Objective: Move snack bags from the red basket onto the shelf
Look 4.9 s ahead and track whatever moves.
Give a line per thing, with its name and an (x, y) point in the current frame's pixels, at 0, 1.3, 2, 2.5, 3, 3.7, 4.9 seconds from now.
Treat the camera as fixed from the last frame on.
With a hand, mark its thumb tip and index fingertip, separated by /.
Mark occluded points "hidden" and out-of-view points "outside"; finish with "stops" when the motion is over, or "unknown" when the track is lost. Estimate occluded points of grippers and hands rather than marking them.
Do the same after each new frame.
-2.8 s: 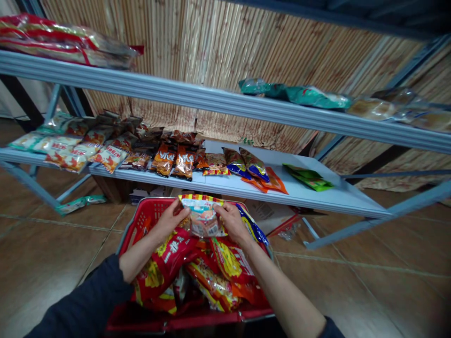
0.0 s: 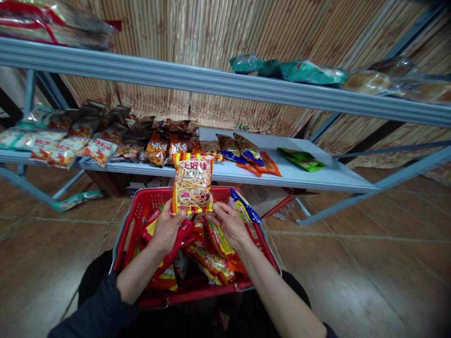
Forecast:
yellow-edged Oishi shrimp snack bag: (193, 184) (196, 192) (218, 191) (205, 200) (209, 201) (194, 195) (215, 146)
left hand: (188, 209)/(179, 195) (190, 171)/(187, 176) (186, 185)/(192, 191) (206, 212)/(199, 195) (194, 200)/(192, 202) (198, 210)/(191, 193) (210, 154)/(206, 143)
right hand: (212, 207)/(212, 207) (207, 222)/(197, 210) (231, 201)/(225, 194) (217, 208)/(211, 200) (219, 209)/(215, 201) (215, 229)/(201, 212) (227, 149)/(226, 146)

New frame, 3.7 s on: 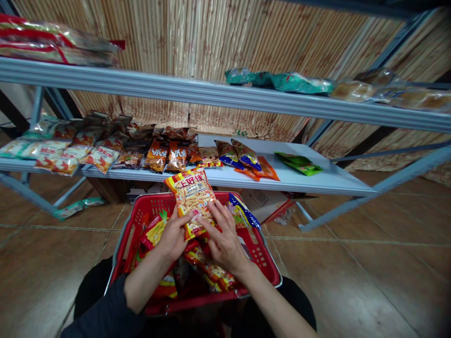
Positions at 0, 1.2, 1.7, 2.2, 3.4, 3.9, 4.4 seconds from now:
yellow-edged Oishi shrimp snack bag: (193, 200) (213, 152) (213, 155) (211, 156) (209, 157) stops
left hand: (197, 214)/(190, 198) (208, 159)/(205, 149) (206, 165)/(201, 157) (206, 164)/(200, 157) (197, 159)/(196, 158) stops
right hand: (214, 233)/(199, 216) (225, 154)/(224, 152) (221, 158)/(222, 159) (219, 159)/(222, 157) (206, 163)/(211, 151) (208, 156)/(212, 148) (205, 155)/(208, 145)

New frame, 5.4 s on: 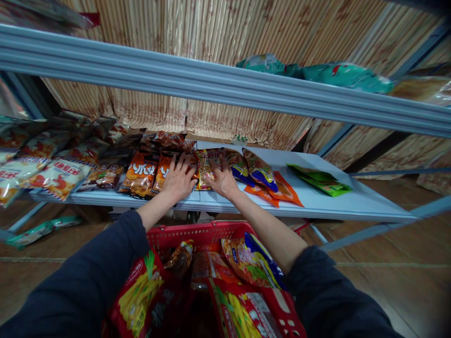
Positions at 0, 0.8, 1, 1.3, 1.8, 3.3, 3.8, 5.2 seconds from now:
orange snack bag: (210, 268) (210, 268) (210, 268) (210, 268) (211, 259) (206, 278) (196, 284) (183, 315)
red snack bag with yellow fries picture: (147, 296) (145, 330) (153, 314) (149, 317) outside stops
red snack bag with yellow fries picture and barcode: (247, 310) (240, 318) (246, 334) outside stops
left hand: (196, 180)/(197, 166) (176, 269)/(176, 264) (183, 256)/(179, 250) (182, 253)/(181, 252) (184, 312)/(204, 301) (165, 319)/(164, 285) (159, 287)/(166, 277) (169, 333)/(170, 301)
right hand: (205, 176)/(209, 161) outside/(201, 336) outside (234, 282)/(222, 286) (225, 278)/(220, 265) (237, 288)/(232, 263) (235, 279)/(228, 258) (222, 307)/(212, 280)

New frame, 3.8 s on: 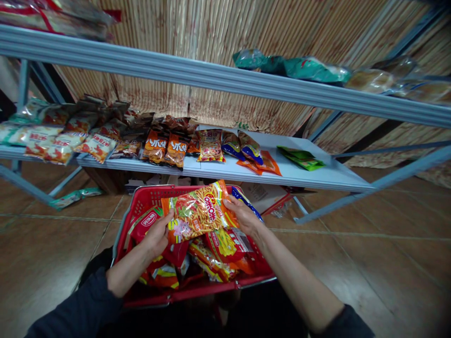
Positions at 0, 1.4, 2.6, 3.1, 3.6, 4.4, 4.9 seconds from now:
orange snack bag: (199, 211) (192, 214) (222, 207) (212, 217) stops
white snack bag with striped edges: (183, 266) (183, 266) (183, 266) (183, 266) (183, 266) (183, 266) (178, 255)
red snack bag with yellow fries picture: (155, 233) (155, 233) (160, 243) (162, 240) (164, 239) (168, 226) (163, 224)
red snack bag with yellow fries picture and barcode: (229, 243) (229, 243) (213, 243) (206, 226) (201, 220) (222, 255) (222, 255)
left hand: (176, 212)/(180, 210) (184, 227)/(183, 219) (185, 207)/(192, 203) (172, 205)/(171, 201) (164, 206)/(163, 207) (156, 218)/(156, 224) (155, 232)/(154, 238)
right hand: (223, 202)/(220, 195) (214, 213)/(210, 207) (200, 219)/(198, 193) (221, 225)/(208, 217) (214, 218)/(207, 211) (192, 228)/(186, 225) (182, 238)/(180, 238)

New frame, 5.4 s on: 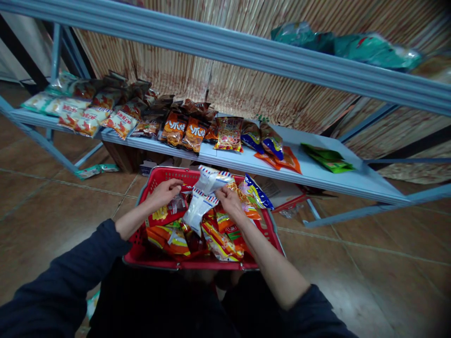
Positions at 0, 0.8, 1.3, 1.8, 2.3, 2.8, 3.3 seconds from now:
yellow-edged Oishi shrimp snack bag: (222, 242) (222, 242) (222, 243) (213, 231) (228, 202) (221, 189) (204, 194)
white snack bag with striped edges: (204, 197) (182, 193) (180, 195) (181, 190) (178, 201) (181, 189) (181, 189)
left hand: (182, 186)/(185, 184) (193, 200)/(186, 192) (188, 190)/(187, 187) (182, 195)/(184, 185) (176, 193)/(173, 180) (205, 202)/(203, 184) (190, 198)/(185, 192)
right hand: (214, 191)/(213, 194) (190, 211)/(189, 212) (203, 230)/(200, 218) (215, 212)/(214, 214) (251, 189)/(248, 190) (239, 183)/(238, 189) (231, 191)/(231, 184)

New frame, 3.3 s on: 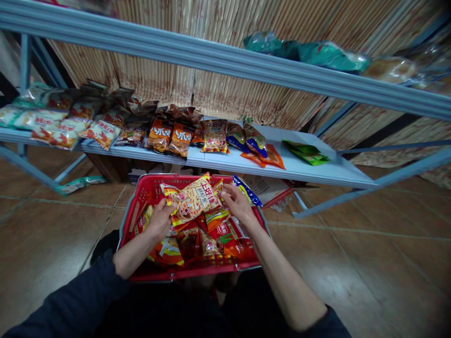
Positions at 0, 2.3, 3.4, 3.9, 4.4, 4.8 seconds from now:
yellow-edged Oishi shrimp snack bag: (192, 200) (204, 192) (199, 193) (206, 182) (237, 174) (225, 134)
left hand: (179, 204)/(174, 199) (196, 199)/(193, 190) (173, 180)/(177, 180) (188, 170)/(195, 175) unknown
right hand: (219, 193)/(220, 186) (184, 207)/(183, 189) (224, 210)/(226, 196) (205, 216)/(217, 194) (238, 192)/(238, 178) (228, 151)/(230, 144)

